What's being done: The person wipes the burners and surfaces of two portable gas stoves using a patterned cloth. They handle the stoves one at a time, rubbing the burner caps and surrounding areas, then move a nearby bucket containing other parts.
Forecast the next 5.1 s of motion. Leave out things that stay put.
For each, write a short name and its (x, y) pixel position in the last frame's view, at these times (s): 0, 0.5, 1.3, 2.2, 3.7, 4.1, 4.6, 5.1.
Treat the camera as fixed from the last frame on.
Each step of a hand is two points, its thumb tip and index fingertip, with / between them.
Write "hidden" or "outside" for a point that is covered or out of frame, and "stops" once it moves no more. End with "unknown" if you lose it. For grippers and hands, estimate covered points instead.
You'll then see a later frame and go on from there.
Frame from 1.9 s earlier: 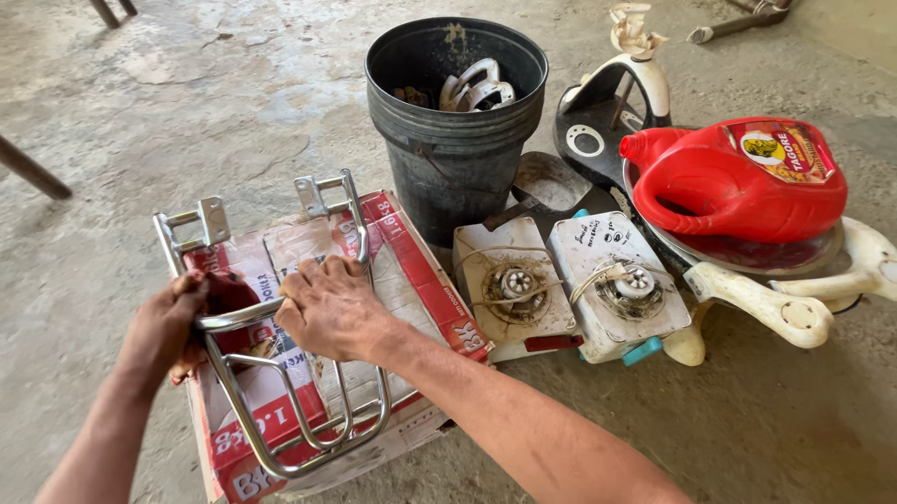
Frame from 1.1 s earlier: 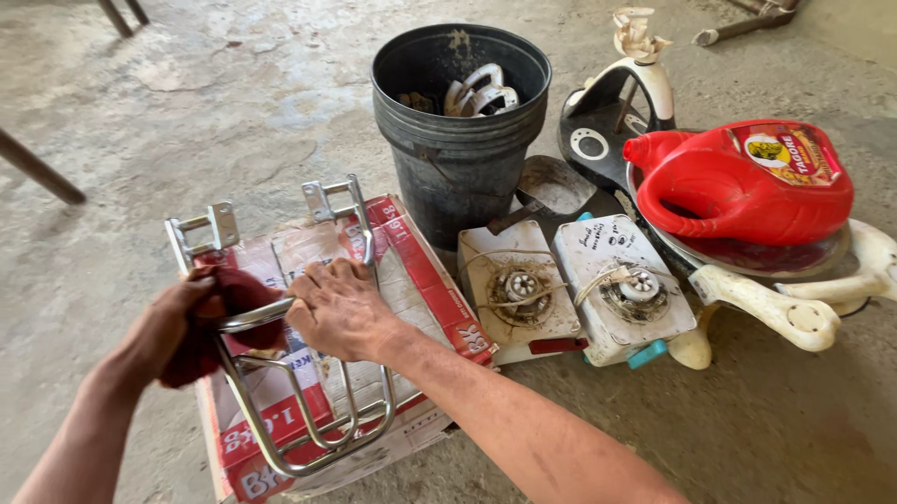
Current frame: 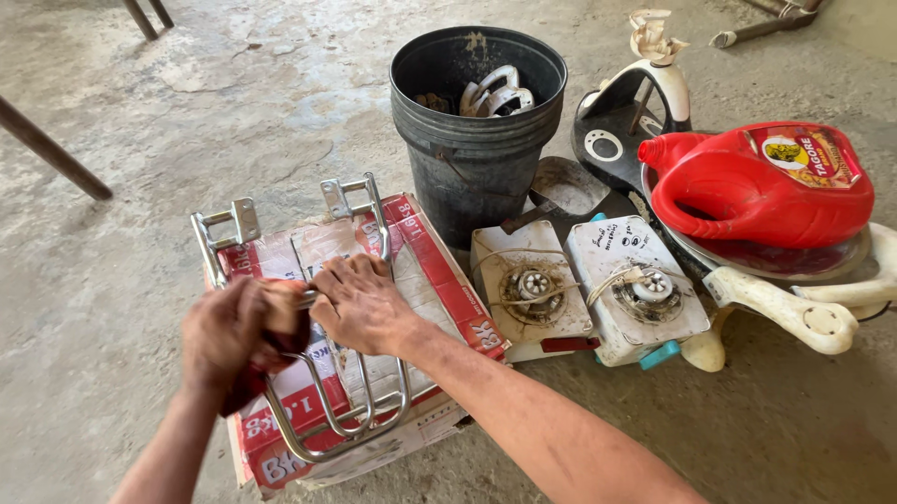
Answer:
red patterned cloth: (275, 325) (256, 332) (293, 321) (477, 298) (498, 346) (462, 323) (449, 333) (406, 300)
red and white cardboard box: (357, 339) (357, 339) (357, 339) (357, 339) (357, 339) (330, 351) (319, 348) (279, 309)
left hand: (256, 290)/(257, 288) (251, 265)/(216, 270) (279, 265)/(281, 266) (471, 341)/(464, 284) (487, 357)/(496, 310) (423, 423)/(387, 338) (384, 410)/(382, 349) (335, 368)/(332, 327)
right hand: (321, 304)/(321, 290) (291, 292)/(306, 251) (285, 326)/(303, 261) (486, 293)/(497, 285) (494, 336)/(482, 328) (441, 345)/(469, 316) (425, 347)/(441, 336) (383, 317)/(400, 311)

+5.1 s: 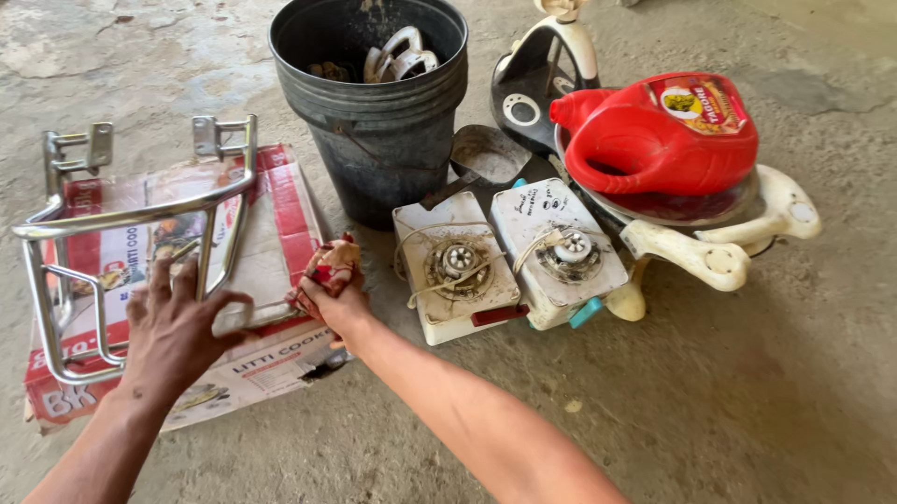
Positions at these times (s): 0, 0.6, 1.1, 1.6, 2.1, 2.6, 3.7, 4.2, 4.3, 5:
red patterned cloth: (329, 270) (417, 200) (400, 89) (390, 74) (463, 176) (455, 227) (439, 279) (441, 316) (440, 316) (446, 294)
white portable stove with red trim: (457, 265) (457, 265) (457, 265) (457, 265) (457, 265) (441, 259) (420, 274) (419, 287) stops
black plastic bucket with parts: (374, 101) (374, 101) (385, 97) (338, 91) stops
red and white cardboard box: (175, 287) (255, 262) stops
left hand: (252, 344)/(245, 303) (379, 213)/(366, 161) (366, 134)/(369, 84) (353, 112)/(369, 81) (421, 232)/(399, 196) (444, 308)/(401, 283) (437, 342)/(396, 270) (401, 295)/(401, 278) (403, 290)/(400, 276) (389, 281)/(402, 270)
right hand: (305, 289)/(325, 283) (413, 219)/(433, 214) (391, 114)/(427, 92) (387, 97)/(413, 71) (455, 192)/(460, 187) (449, 239)/(471, 236) (447, 318)/(461, 266) (439, 355)/(456, 314) (436, 351)/(456, 310) (439, 323)/(462, 288)

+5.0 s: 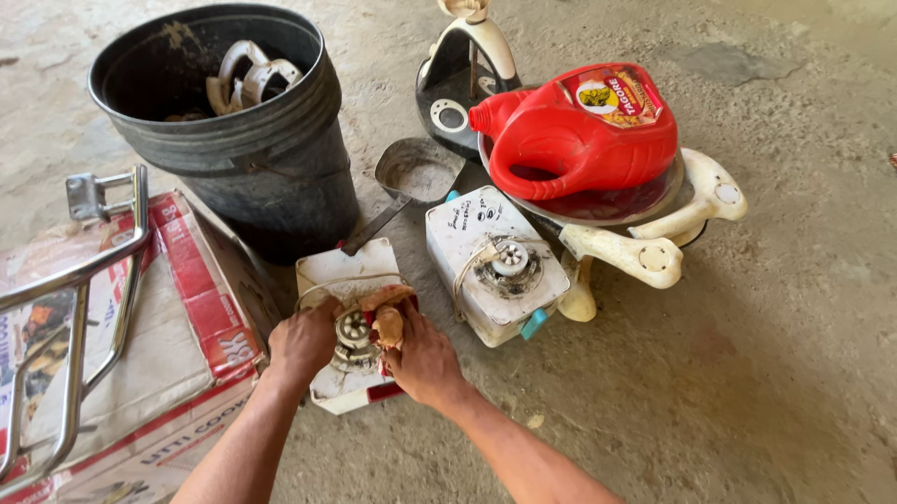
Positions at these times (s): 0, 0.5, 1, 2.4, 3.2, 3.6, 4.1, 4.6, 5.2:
red patterned cloth: (387, 319) (376, 288) (378, 311) (388, 316) (390, 315) (393, 310) (397, 345) (401, 364) (338, 435)
white portable stove with red trim: (353, 325) (359, 320) (354, 322) (371, 346) (366, 342) (368, 341) (365, 338) stops
left hand: (323, 315)/(337, 300) (380, 357)/(346, 288) (367, 361)/(349, 304) (341, 366)/(354, 328) (355, 374)/(351, 320) (365, 375)/(357, 319) (369, 373)/(360, 318) (368, 368)/(352, 316) (367, 355)/(341, 318)
right hand: (384, 352)/(404, 310) (386, 317)/(394, 271) (384, 339)/(396, 299) (420, 352)/(409, 318) (398, 359)/(406, 313) (388, 326)/(402, 294) (397, 380)/(410, 339) (394, 402)/(404, 353) (350, 453)/(336, 410)

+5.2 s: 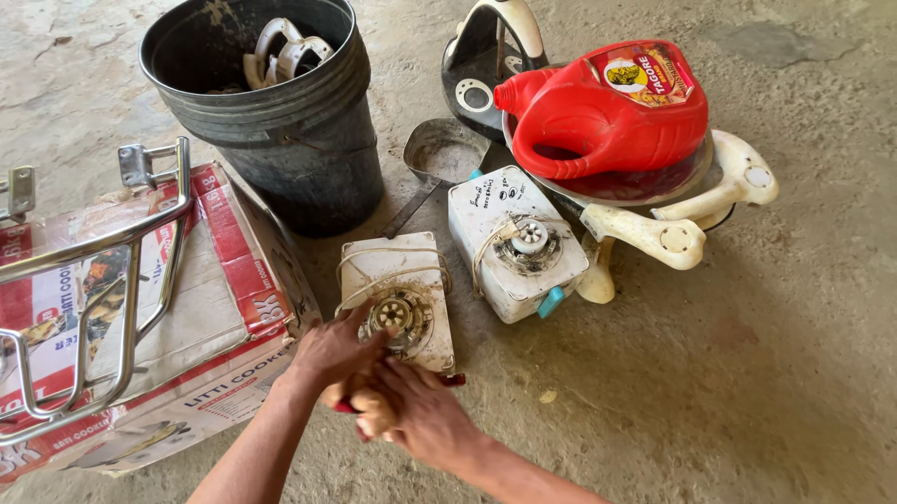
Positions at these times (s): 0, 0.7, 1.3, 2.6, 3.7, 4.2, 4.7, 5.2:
red patterned cloth: (364, 403) (392, 357) (381, 288) (346, 325) (362, 319) (367, 277) (381, 296) (415, 281)
left hand: (394, 332)/(371, 296) (357, 318)/(344, 305) (394, 305)/(368, 272) (395, 338)/(383, 297) (375, 328)/(351, 299) (358, 282)/(351, 264) (379, 295)/(379, 281) (436, 292)/(441, 271)
right hand: (375, 421)/(363, 380) (403, 384)/(409, 333) (371, 326)/(363, 284) (386, 372)/(376, 334) (436, 315)/(458, 290) (437, 318)/(458, 293) (434, 312)/(456, 289) (435, 312)/(452, 301)

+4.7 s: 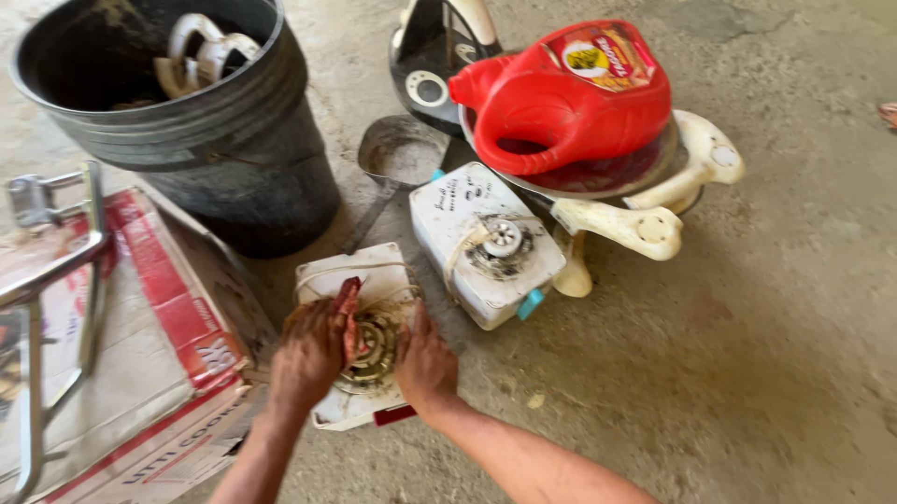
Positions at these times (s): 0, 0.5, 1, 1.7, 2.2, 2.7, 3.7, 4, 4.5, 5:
red patterned cloth: (341, 316) (377, 295) (377, 282) (393, 284) (402, 286) (400, 296) (404, 299) (423, 340) (417, 311) (475, 284)
white portable stove with red trim: (362, 336) (361, 335) (367, 336) (377, 347) (366, 341) (364, 337) (367, 337) (366, 340) (363, 336) (369, 341)
left hand: (338, 316)/(336, 299) (401, 304)/(404, 280) (384, 285)/(381, 266) (414, 325)/(415, 314) (394, 334)/(352, 290) (397, 347)/(352, 294) (397, 354)/(357, 295) (402, 343)/(359, 296) (392, 351)/(362, 297) (417, 327)/(401, 283)
right hand: (402, 327)/(423, 298) (404, 326)/(421, 310) (409, 326)/(426, 302) (405, 329)/(414, 274) (413, 325)/(391, 279) (418, 328)/(400, 286) (404, 330)/(391, 286) (417, 374)/(420, 329) (409, 328)/(427, 299) (499, 292)/(506, 275)

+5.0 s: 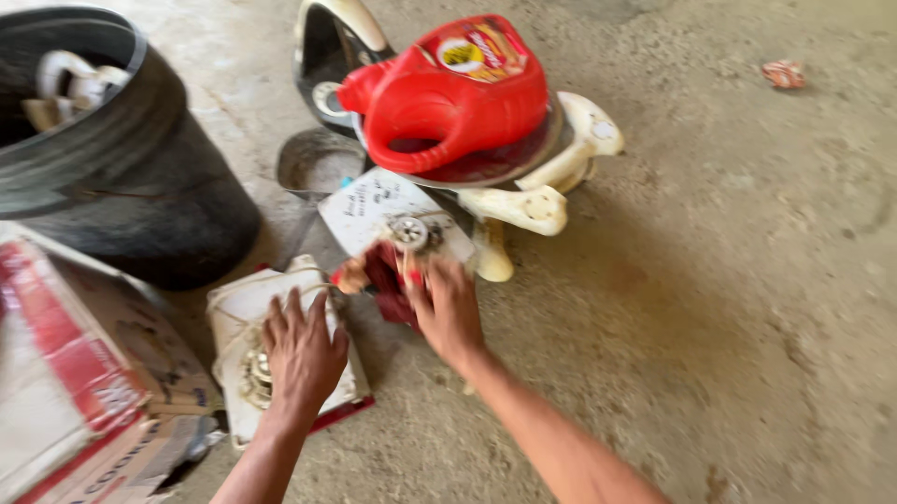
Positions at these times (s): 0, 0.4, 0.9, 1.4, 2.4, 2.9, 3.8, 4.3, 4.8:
red patterned cloth: (385, 280) (413, 256) (418, 312) (422, 263) (427, 241) (381, 256) (405, 265) (402, 241) (353, 263)
white portable stove with blue knobs and handwriting: (392, 231) (384, 237) (405, 277) (415, 317) (416, 310) stops
left hand: (340, 331)/(319, 290) (386, 283)/(362, 287) (388, 324)/(361, 350) (429, 356)/(360, 310) (439, 349)/(377, 289) (439, 349)/(377, 293) stops
right hand: (409, 285)/(416, 268) (428, 233)/(435, 215) (441, 305)/(450, 296) (462, 251)/(460, 236) (405, 267)/(406, 221) (393, 285)/(370, 268) (428, 280)/(409, 261) (405, 273)/(404, 236) (362, 291)/(350, 254)

